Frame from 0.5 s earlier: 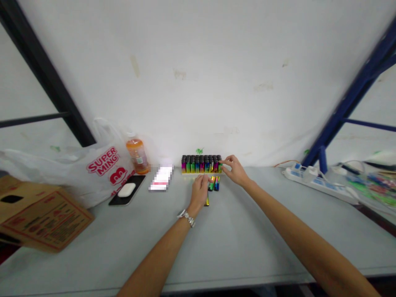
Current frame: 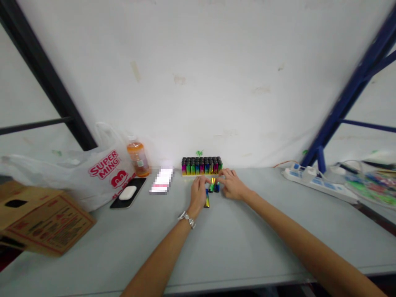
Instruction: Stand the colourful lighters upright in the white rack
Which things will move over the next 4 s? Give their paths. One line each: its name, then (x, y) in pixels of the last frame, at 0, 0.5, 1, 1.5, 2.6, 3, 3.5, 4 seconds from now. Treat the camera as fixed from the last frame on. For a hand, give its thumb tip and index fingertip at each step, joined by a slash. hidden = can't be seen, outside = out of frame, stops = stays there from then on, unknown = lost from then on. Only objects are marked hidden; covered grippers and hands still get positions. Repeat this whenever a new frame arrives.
blue iridescent lighter: (217, 186) (221, 179) (220, 185) (222, 184) (224, 184) (231, 173) (232, 161) (226, 162)
left hand: (202, 176)/(209, 184) (198, 175)/(207, 183) (200, 175)/(210, 185) (208, 183)/(212, 183) (215, 188)/(209, 187) stops
right hand: (224, 188)/(215, 181) (218, 183)/(217, 183) (216, 179)/(219, 193) (219, 183)/(220, 190) (217, 181)/(218, 188) (226, 173)/(228, 172) (230, 161)/(231, 157) (224, 161)/(224, 157)

